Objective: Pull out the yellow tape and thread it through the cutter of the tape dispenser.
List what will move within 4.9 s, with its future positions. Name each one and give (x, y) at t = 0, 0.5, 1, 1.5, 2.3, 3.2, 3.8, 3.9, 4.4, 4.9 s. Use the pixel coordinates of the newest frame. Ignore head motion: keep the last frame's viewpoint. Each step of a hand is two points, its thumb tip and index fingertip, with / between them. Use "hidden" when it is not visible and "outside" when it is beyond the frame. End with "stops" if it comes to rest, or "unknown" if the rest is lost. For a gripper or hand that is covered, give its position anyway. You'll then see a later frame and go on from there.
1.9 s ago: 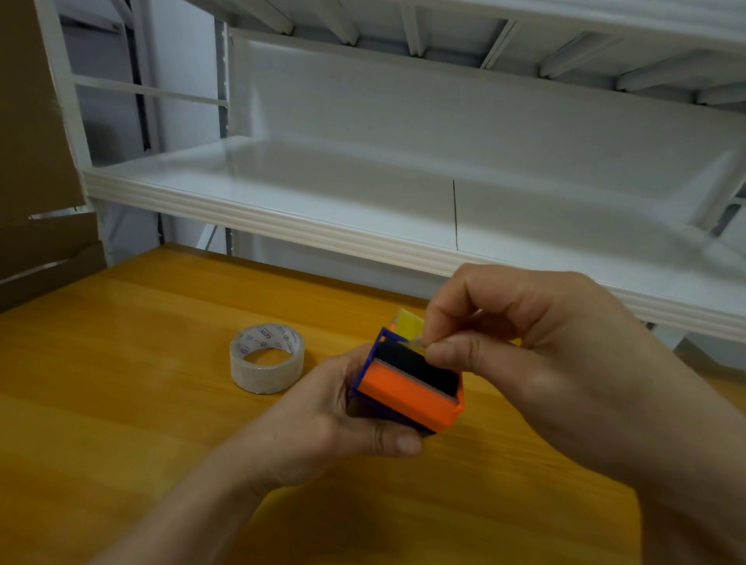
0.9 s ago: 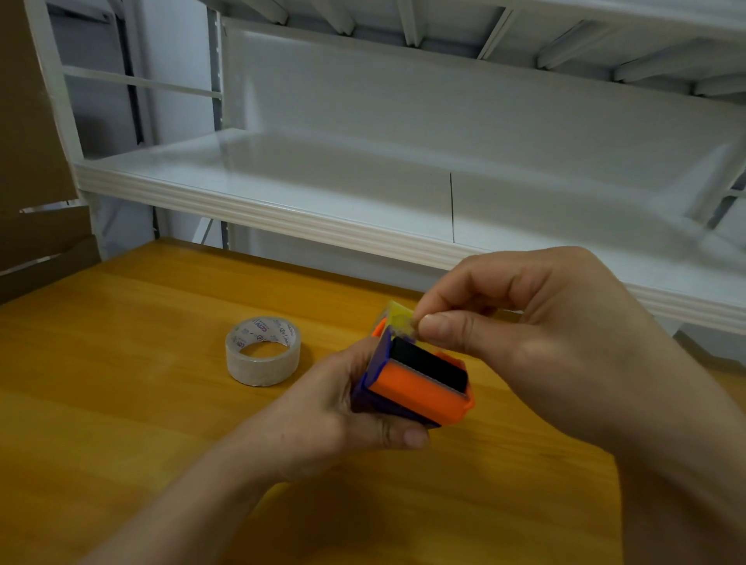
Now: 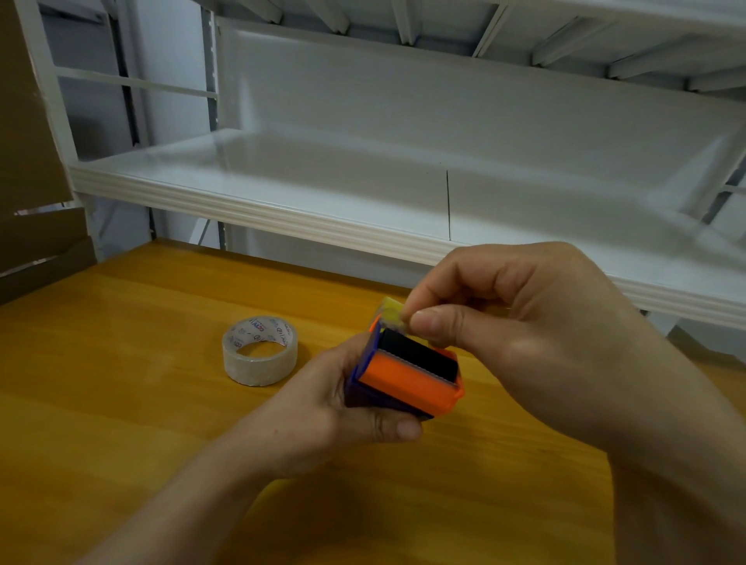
orange and blue tape dispenser with yellow tape: (403, 365) (402, 359) (402, 355) (400, 352) (384, 334) (387, 345) (384, 340) (387, 342) (391, 349) (392, 348)
left hand: (416, 427)/(421, 373) (415, 420)/(416, 367) (413, 420)/(415, 361) (412, 415)/(417, 356) (412, 381)/(406, 342) (425, 393)/(416, 346) (412, 385)/(409, 343) (414, 387)/(408, 345) (413, 402)/(411, 355) (412, 403)/(411, 357)
right hand: (413, 316)/(409, 324) (429, 323)/(412, 315) (433, 314)/(415, 314) (427, 292)/(416, 300) (387, 275)/(393, 282) (384, 280)/(386, 290) (379, 283)/(379, 286) (376, 291)/(375, 296) (380, 304)/(384, 317) (393, 299)/(394, 305)

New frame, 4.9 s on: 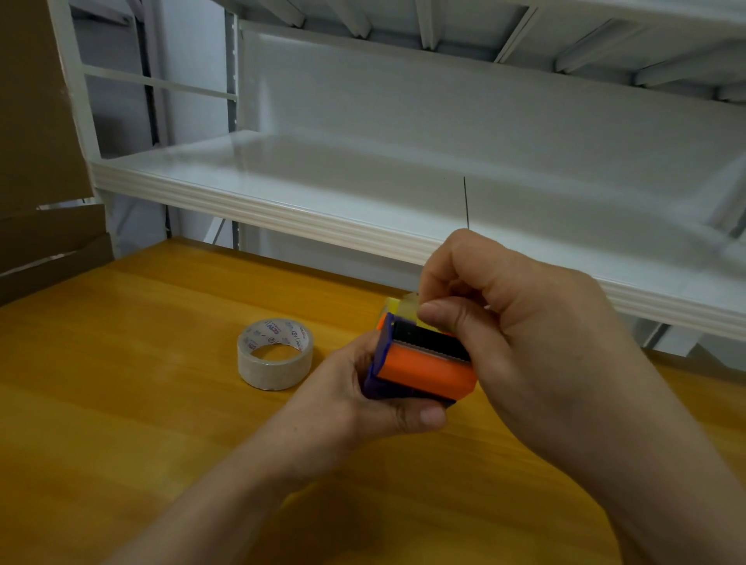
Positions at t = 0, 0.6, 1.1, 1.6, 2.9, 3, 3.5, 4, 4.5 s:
orange and blue tape dispenser with yellow tape: (417, 356) (407, 342) (417, 345) (422, 349) (370, 336) (364, 333) (364, 339) (359, 339) (356, 336)
left hand: (440, 417)/(437, 367) (439, 393)/(432, 349) (439, 392)/(434, 352) (448, 395)/(440, 360) (401, 340)/(404, 330) (398, 341)/(404, 340) (394, 332)/(397, 334) (392, 330)/(390, 333) (388, 329)/(393, 329)
right hand: (424, 305)/(428, 312) (430, 279)/(429, 278) (442, 269)/(445, 275) (446, 269)/(452, 278) (403, 352)/(398, 293) (398, 352)/(390, 280) (397, 349)/(383, 288) (401, 345)/(382, 287) (383, 349)/(370, 291)

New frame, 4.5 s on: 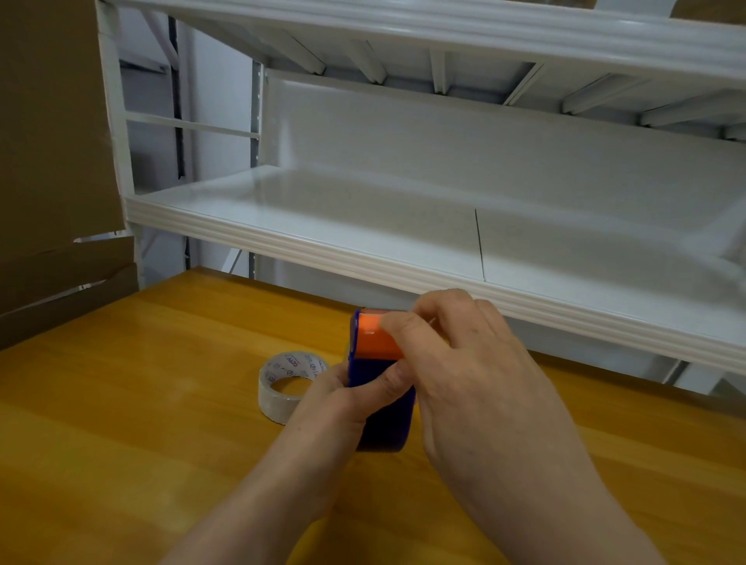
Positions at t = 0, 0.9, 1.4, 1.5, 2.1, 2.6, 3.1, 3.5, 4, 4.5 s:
orange and blue tape dispenser with yellow tape: (381, 376) (374, 369) (379, 370) (378, 371) (379, 363) (392, 358) (405, 356) (420, 354) (439, 402) (429, 415)
left hand: (414, 371)/(416, 370) (404, 357)/(405, 358) (409, 362)/(411, 363) (416, 362)/(410, 364) (414, 364)/(403, 355) (453, 397)/(413, 347) (465, 417)/(425, 342) (445, 414)/(413, 345) (348, 331)/(365, 336) (352, 338)/(363, 351)
right hand: (408, 392)/(396, 334) (408, 399)/(385, 314) (425, 372)/(396, 303) (422, 363)/(400, 308) (442, 338)/(429, 317) (386, 403)/(394, 338) (380, 419)/(394, 348) (399, 402)/(445, 362) (423, 438)/(460, 378) (421, 450)/(448, 390)

